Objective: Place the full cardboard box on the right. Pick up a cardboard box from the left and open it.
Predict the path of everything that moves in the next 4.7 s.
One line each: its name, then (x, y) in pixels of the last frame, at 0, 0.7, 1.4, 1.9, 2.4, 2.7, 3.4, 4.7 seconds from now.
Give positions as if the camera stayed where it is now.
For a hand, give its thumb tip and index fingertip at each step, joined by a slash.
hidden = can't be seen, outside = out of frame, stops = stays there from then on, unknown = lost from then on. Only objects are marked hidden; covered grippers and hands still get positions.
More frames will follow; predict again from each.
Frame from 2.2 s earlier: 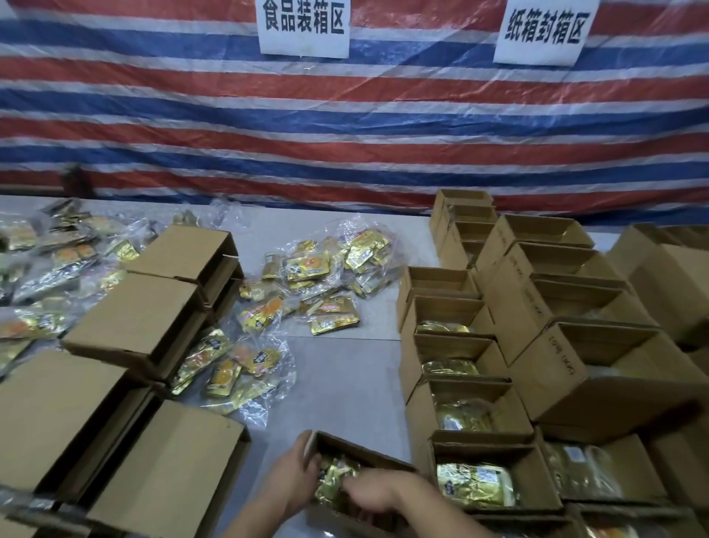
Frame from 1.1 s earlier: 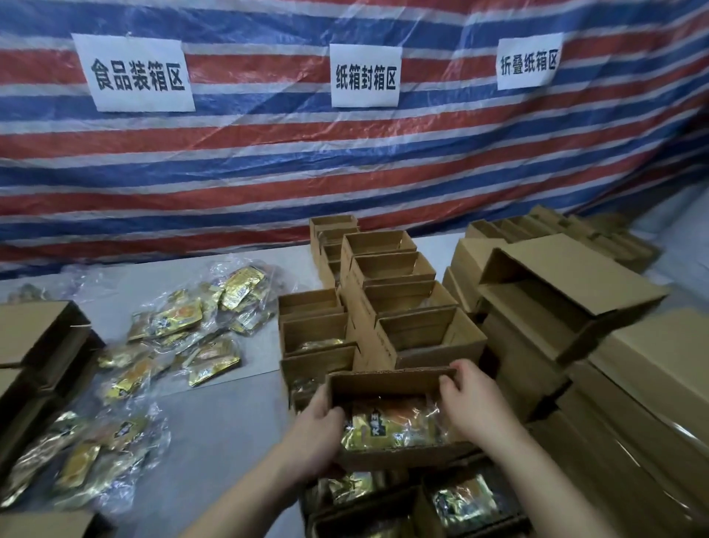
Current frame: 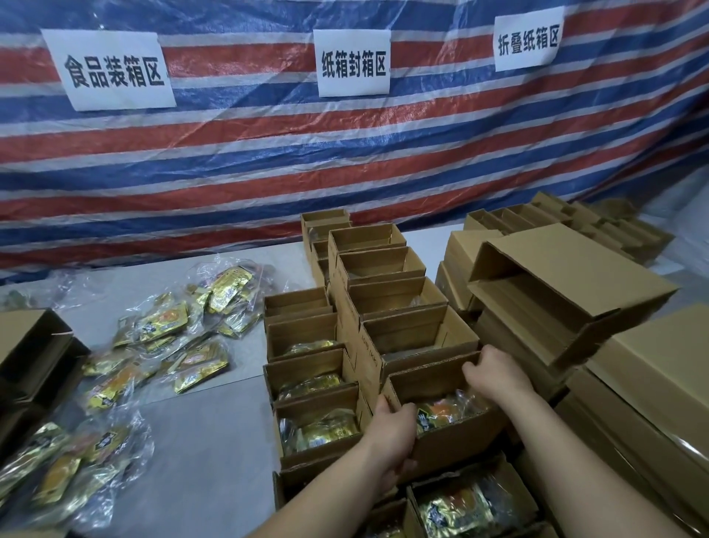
small cardboard box: (443, 413) (428, 426) stops
left hand: (413, 407)/(404, 395) (261, 376)/(266, 372) (100, 493)/(99, 506) outside/(28, 522) outside outside outside (129, 501)/(127, 505)
right hand: (467, 364)/(474, 360) (332, 337)/(332, 339) (195, 407)/(197, 415) (148, 445)/(144, 459) (51, 496)/(49, 511) (1, 526)/outside outside (229, 498)/(226, 499)

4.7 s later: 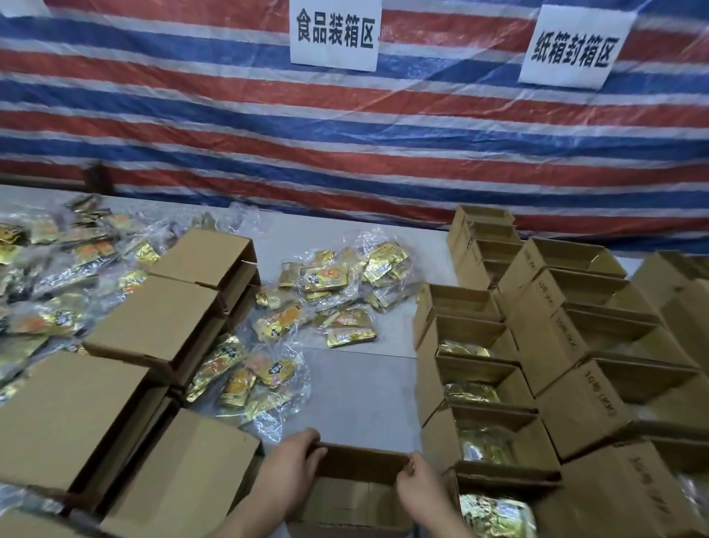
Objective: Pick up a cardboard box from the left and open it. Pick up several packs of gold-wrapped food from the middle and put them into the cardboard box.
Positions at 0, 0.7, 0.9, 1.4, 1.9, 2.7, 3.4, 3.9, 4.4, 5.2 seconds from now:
bag of gold food packs: (258, 377) (258, 377) (272, 375) (274, 377) (329, 331) (429, 309) (447, 337) (426, 372) (346, 489) (336, 498)
left hand: (324, 441)/(319, 442) (292, 370)/(275, 362) (276, 386)/(280, 346) (294, 382)/(293, 345) (334, 331)/(324, 305) (435, 305)/(409, 308) (429, 306)/(439, 315) (399, 349)/(406, 351) (312, 456)/(321, 459) (310, 456)/(316, 456)
right hand: (402, 475)/(397, 473) (368, 455)/(367, 444) (380, 434)/(376, 429) (373, 419)/(371, 424) (342, 355)/(374, 335) (439, 293)/(404, 288) (448, 314)/(416, 308) (394, 378)/(401, 348) (359, 521)/(342, 506) (339, 512)/(340, 496)

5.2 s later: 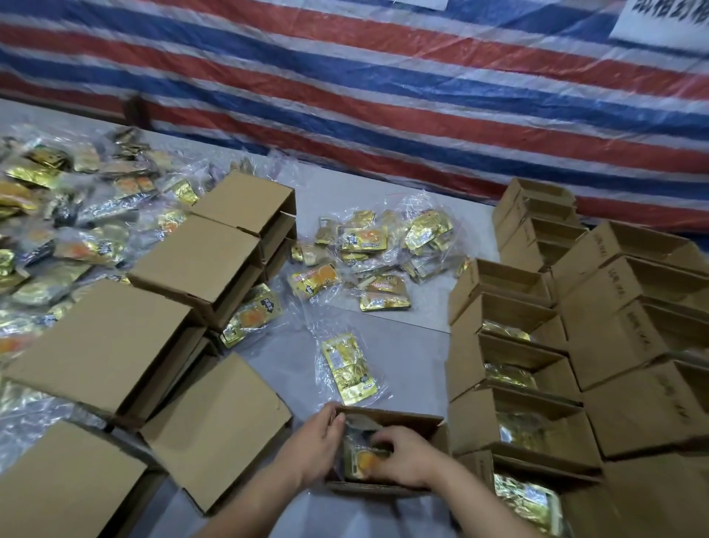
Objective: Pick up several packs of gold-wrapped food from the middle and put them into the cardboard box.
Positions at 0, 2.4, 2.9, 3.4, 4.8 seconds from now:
small cardboard box: (385, 453) hidden hidden (362, 411) (372, 468)
bag of gold food packs: (366, 458) (374, 416) (374, 416) hidden hidden
bag of gold food packs: (250, 315) (250, 315) hidden hidden (398, 444)

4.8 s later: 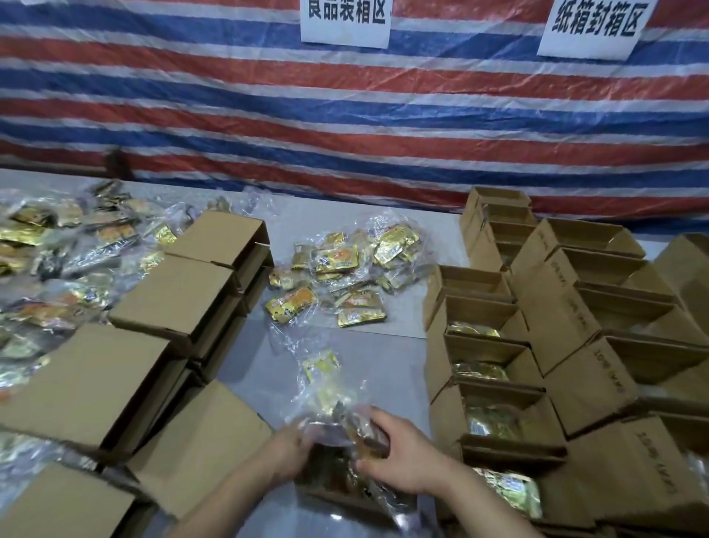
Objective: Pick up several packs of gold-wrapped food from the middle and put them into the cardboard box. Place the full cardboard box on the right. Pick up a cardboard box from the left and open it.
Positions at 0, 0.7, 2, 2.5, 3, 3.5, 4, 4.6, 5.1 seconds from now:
small cardboard box: (352, 475) (365, 459) (382, 369) (495, 260) stops
bag of gold food packs: (363, 444) (339, 465) (389, 370) (500, 253) (498, 253) hidden hidden hidden hidden
left hand: (316, 432)/(320, 422) (322, 422)/(327, 415) (351, 335)/(362, 343) (454, 231)/(450, 238) (465, 235)/(460, 244) (478, 231)/(461, 240) (436, 216)/(425, 233) (254, 328)/(255, 349) (221, 495)/(194, 436)
right hand: (356, 463)/(343, 411) (345, 485)/(336, 456) (450, 357)/(447, 353) (549, 245)/(550, 236) (545, 251)/(548, 240) (526, 234)/(530, 238) (515, 219)/(513, 227) (406, 291)/(400, 304) (296, 394)/(299, 416)

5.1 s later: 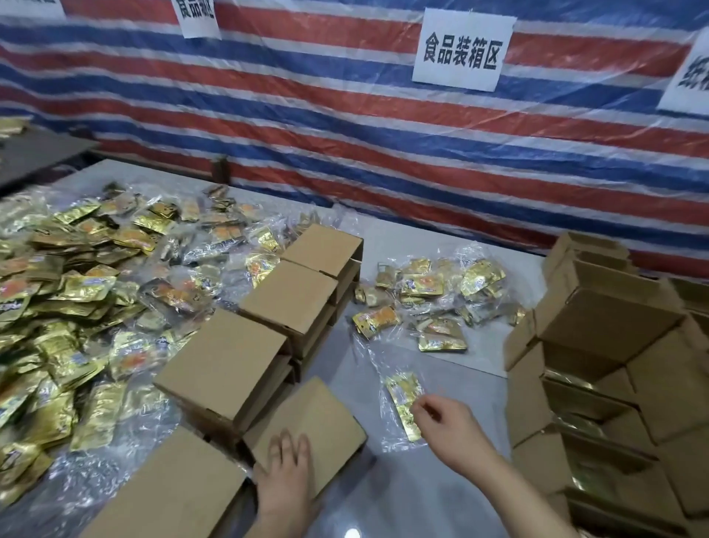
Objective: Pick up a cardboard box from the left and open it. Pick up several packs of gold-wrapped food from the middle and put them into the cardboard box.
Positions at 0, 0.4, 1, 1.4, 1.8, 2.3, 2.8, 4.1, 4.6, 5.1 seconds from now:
small cardboard box: (307, 438) (331, 453) outside outside (486, 537) (477, 496) (477, 496) outside hidden hidden
bag of gold food packs: (407, 405) (407, 405) (407, 405) (407, 405) (407, 405) (404, 407) (490, 384) outside hidden hidden
left hand: (317, 491)/(296, 429) (312, 456)/(317, 422) (428, 487)/(423, 488) (422, 482)/(418, 486) (391, 411)/(413, 384) (410, 423)/(425, 393) (516, 391)/(493, 372) (417, 478)/(418, 501) unknown
right hand: (415, 410)/(421, 431) (428, 449)/(429, 463) (503, 501)/(488, 489) (515, 518)/(497, 499) (506, 506)/(499, 505) (512, 467)/(500, 460) (508, 406)/(512, 383) outside/(420, 526) unknown

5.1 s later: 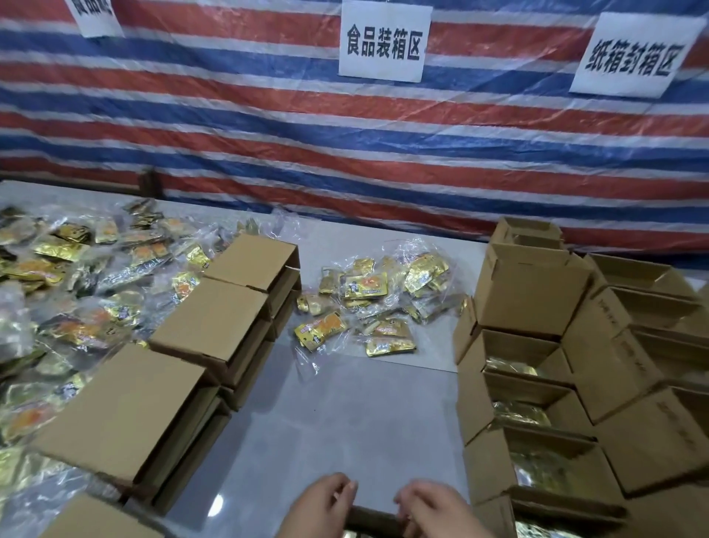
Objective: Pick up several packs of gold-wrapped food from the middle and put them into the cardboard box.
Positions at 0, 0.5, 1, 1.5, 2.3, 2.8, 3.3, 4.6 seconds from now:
bag of gold food packs: (320, 331) (321, 325) (325, 341) (393, 305) (505, 434) (426, 507) outside outside

